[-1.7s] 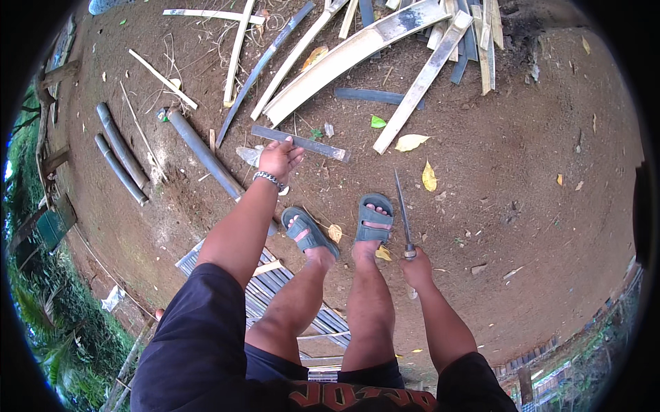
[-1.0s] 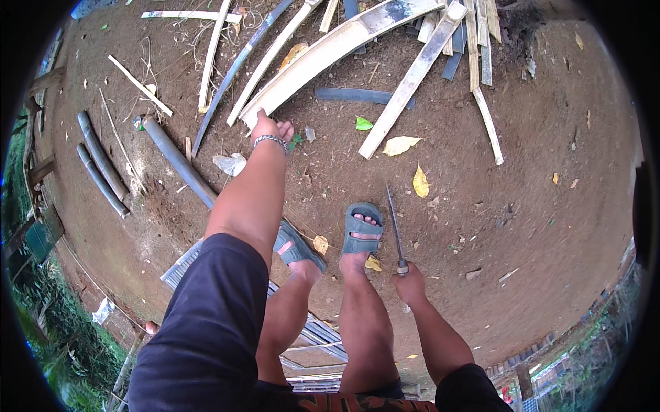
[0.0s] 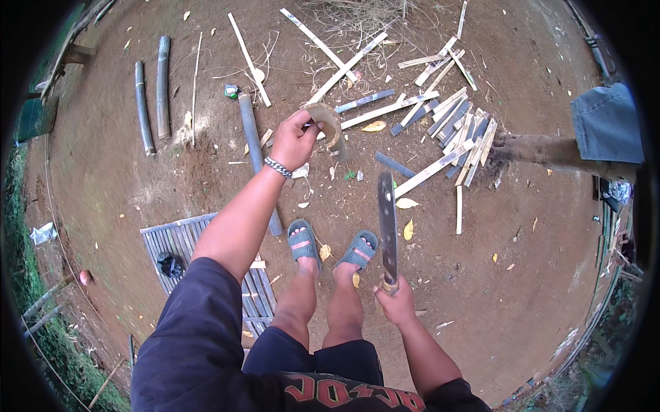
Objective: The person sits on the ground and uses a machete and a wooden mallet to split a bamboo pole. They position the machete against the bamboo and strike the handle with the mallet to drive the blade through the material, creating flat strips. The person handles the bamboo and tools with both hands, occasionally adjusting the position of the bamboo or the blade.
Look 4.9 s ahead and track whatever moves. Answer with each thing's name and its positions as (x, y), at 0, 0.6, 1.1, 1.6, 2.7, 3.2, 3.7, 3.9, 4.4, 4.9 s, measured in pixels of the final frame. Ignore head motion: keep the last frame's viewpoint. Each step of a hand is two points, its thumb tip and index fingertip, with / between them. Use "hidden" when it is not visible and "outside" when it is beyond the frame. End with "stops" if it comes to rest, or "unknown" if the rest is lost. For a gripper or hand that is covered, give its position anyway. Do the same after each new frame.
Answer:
machete: (388, 233) (375, 207) (372, 212) (342, 174) (349, 149) (346, 152) (368, 155) (363, 161) (361, 157) (366, 196)
wide half-round bamboo section: (329, 126) (323, 131) (330, 131) (334, 145) (318, 137) (311, 129) (321, 125) (318, 129) (279, 142) (285, 174)
long thin bamboo sliver: hidden hidden hidden hidden hidden (423, 126) (455, 142) (461, 144) (453, 148) (453, 148)
left hand: (320, 125)/(323, 118) (319, 131)/(323, 119) (311, 128)/(306, 100) (318, 134)/(307, 128) (285, 131)/(282, 122) (263, 123)/(266, 113) (286, 112)/(287, 95) (285, 111)/(283, 100) (191, 145)/(192, 127) (215, 170)/(218, 157)
right hand: (375, 289)/(383, 280) (374, 274)/(379, 262) (357, 273)/(363, 262) (349, 248)/(360, 228) (351, 195)/(356, 189) (350, 188)/(349, 184) (373, 192)/(375, 186) (362, 199)/(364, 196) (354, 190)/(358, 190) (355, 228)/(358, 227)

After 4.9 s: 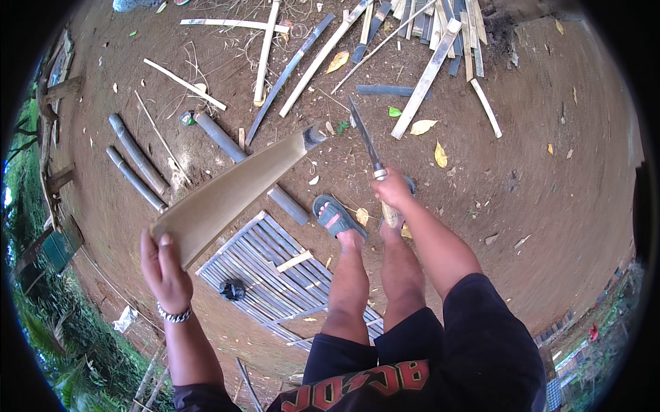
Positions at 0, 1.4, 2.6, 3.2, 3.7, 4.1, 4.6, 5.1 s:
machete: (367, 142) (368, 140) (283, 158) (284, 150) (299, 169) (329, 157) (332, 125) (334, 130)
wide half-round bamboo section: (235, 191) (281, 156) (305, 166) (307, 156) (304, 153) (321, 164) (346, 142) (350, 140)
left hand: (161, 240)/(161, 222) (263, 146)/(265, 137) (278, 165)/(279, 161) (278, 156)/(281, 156) unknown
right hand: (372, 185)/(376, 181) (385, 265)/(394, 235) (339, 263)/(350, 228) (342, 253)/(355, 217) (342, 251)/(353, 211) (365, 237)/(376, 204) (378, 226)/(386, 199) (376, 231)/(383, 207)

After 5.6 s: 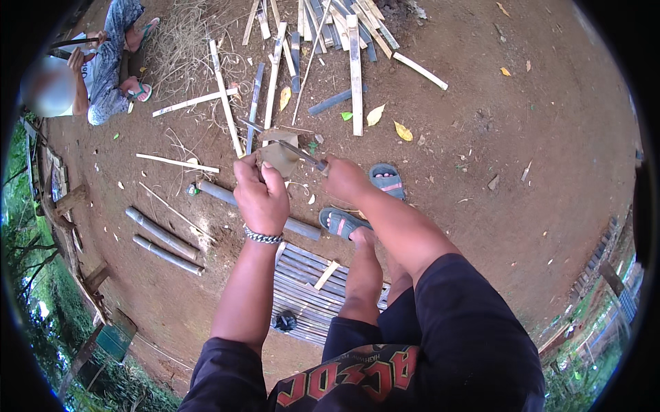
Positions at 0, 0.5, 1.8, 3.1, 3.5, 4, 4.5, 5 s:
machete: (289, 147) (280, 145) (301, 150) (312, 125) (307, 123) (262, 139) (252, 111) (265, 119)
wide half-round bamboo section: (277, 157) (275, 163) (295, 161) (284, 157) (283, 159) (213, 131) (193, 96) (221, 112)
left hand: (263, 164)/(256, 158) (254, 176)/(245, 174) (315, 194)/(278, 143) (356, 152)/(317, 136) (352, 158)/(319, 135) (159, 206)/(151, 169) (172, 225)/(170, 200) (159, 232)/(159, 207)
right hand: (331, 179)/(328, 167) (339, 152)/(330, 145) (323, 186)/(330, 175) (344, 181)/(346, 163) (342, 179)/(341, 159) (294, 178)/(293, 151) (280, 155)/(285, 134) (289, 157)/(293, 145)

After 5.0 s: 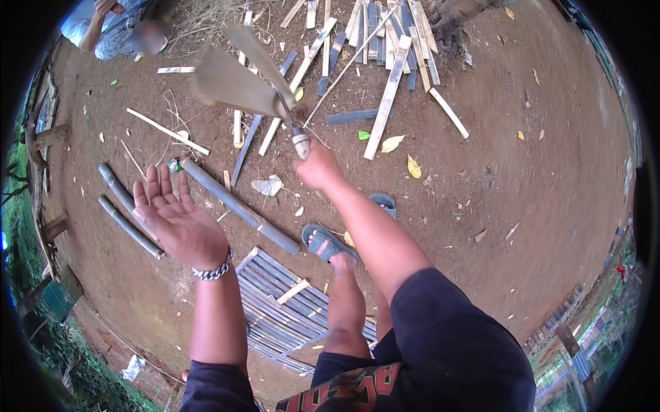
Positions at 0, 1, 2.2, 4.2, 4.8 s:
machete: (288, 113) (282, 108) (287, 115) (209, 95) (214, 96)
wide half-round bamboo section: (242, 89) (230, 65) (235, 67) (148, 79) (161, 83)
left hand: (133, 213)/(141, 179) (159, 23)/(175, 13) (179, 28)/(203, 22) (71, 206)/(82, 158) (107, 209)/(104, 159)
right hand: (301, 163)/(308, 151) (296, 148)/(302, 131) (293, 151)/(300, 144) (255, 170)/(256, 145) (260, 170)/(262, 152)

